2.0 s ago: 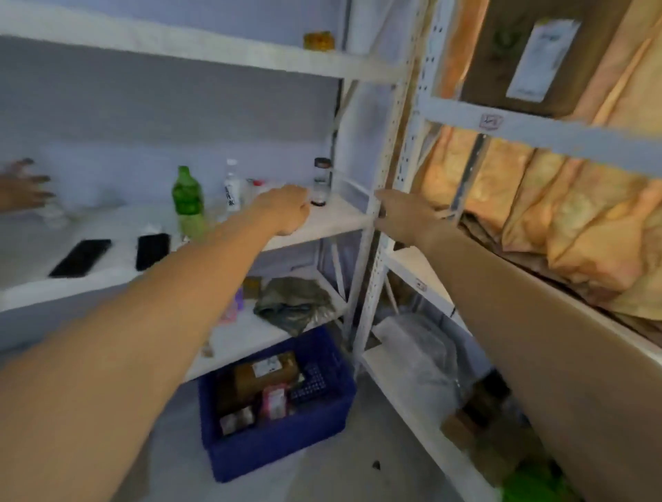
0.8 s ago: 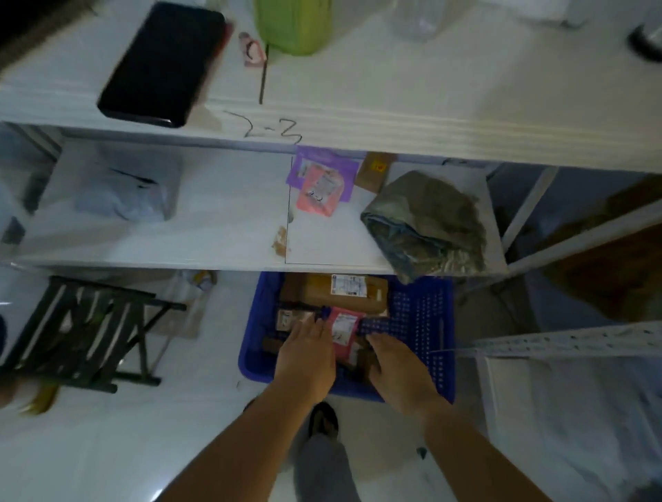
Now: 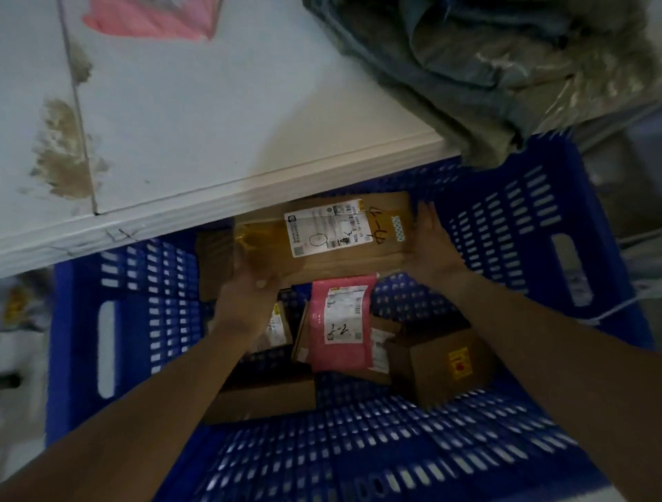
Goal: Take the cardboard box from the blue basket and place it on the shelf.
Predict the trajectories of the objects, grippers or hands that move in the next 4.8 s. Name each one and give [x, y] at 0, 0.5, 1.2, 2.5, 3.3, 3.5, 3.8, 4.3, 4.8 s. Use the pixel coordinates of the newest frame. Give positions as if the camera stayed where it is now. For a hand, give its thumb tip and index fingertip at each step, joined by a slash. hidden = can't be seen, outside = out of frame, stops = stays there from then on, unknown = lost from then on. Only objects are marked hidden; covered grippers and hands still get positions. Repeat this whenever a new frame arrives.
long cardboard box marked 4-4: [324, 238] [322, 284] [615, 409] hidden hidden hidden hidden hidden hidden
left hand: [278, 272]/[238, 235] [258, 278]/[232, 293] outside/[396, 410] unknown
right hand: [396, 256]/[420, 200] [408, 282]/[406, 272] outside unknown

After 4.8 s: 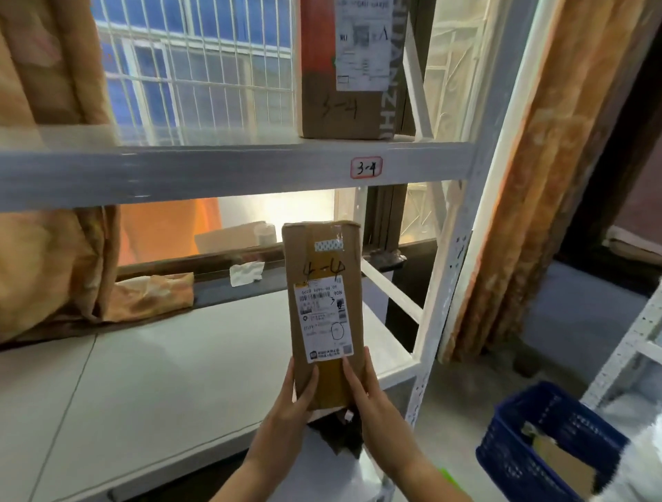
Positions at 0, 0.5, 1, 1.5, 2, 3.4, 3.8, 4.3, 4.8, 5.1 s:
long cardboard box marked 4-4: [326, 314] [341, 293] [335, 282] [330, 278] stops
left hand: [331, 422]/[330, 372] [341, 391]/[331, 340] [333, 371]/[329, 331] [313, 399]/[312, 378] outside unknown
right hand: [335, 410]/[346, 356] [344, 377]/[353, 334] [348, 360]/[353, 327] [356, 382]/[359, 360] outside unknown

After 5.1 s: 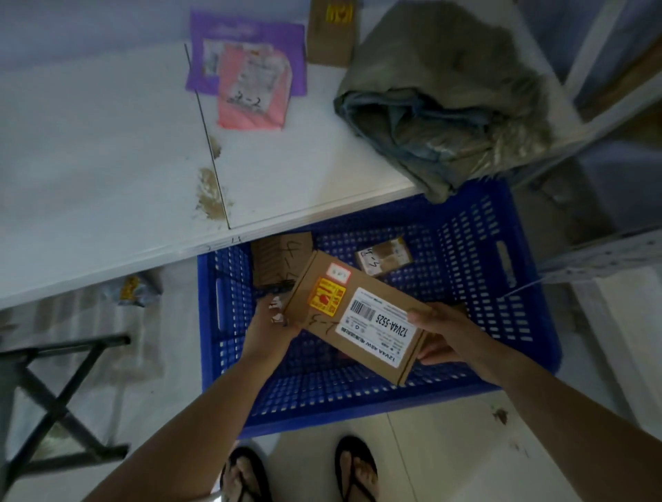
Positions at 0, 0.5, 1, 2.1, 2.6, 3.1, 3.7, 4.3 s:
flat cardboard box marked 2-3: [357, 316] [399, 276] [521, 196] hidden hidden hidden hidden hidden
left hand: [301, 322]/[290, 297] [371, 349]/[352, 295] [370, 200]/[352, 170] unknown
right hand: [405, 315]/[407, 315] [400, 351]/[388, 332] outside/[629, 202] unknown

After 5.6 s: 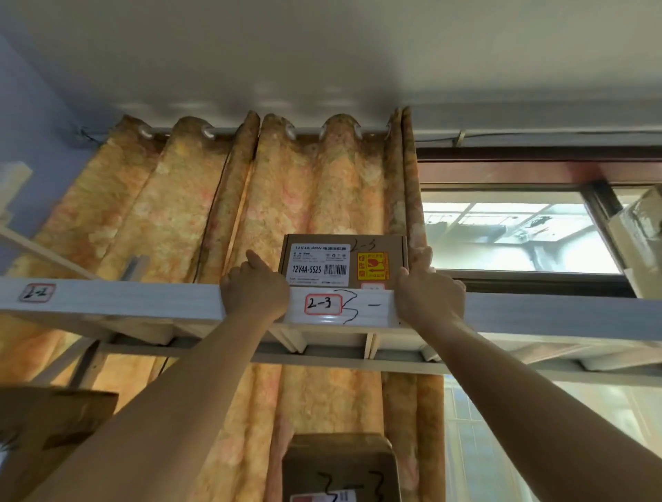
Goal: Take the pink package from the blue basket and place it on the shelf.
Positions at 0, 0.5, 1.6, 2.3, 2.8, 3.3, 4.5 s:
left hand: [270, 268]/[246, 249] [164, 364]/[174, 339] unknown
right hand: [406, 271]/[417, 255] [261, 363]/[258, 311] unknown

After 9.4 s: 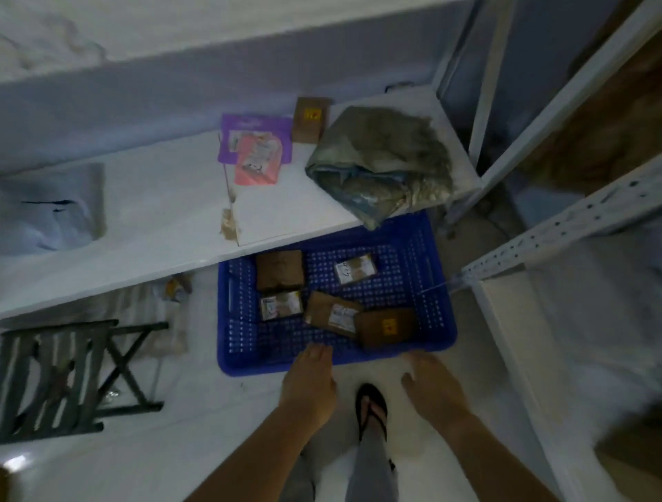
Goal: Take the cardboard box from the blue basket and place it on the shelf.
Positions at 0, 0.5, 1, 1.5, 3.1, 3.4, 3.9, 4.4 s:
small cardboard box with yellow fragile stickers: [386, 326] [384, 322] [386, 321] [376, 306] hidden hidden hidden hidden
left hand: [329, 368]/[328, 333] [365, 326]/[364, 306] [379, 316]/[360, 314] [381, 334]/[376, 295] unknown
right hand: [404, 370]/[400, 349] [402, 319]/[400, 312] [391, 320]/[404, 307] [378, 295]/[371, 308] unknown

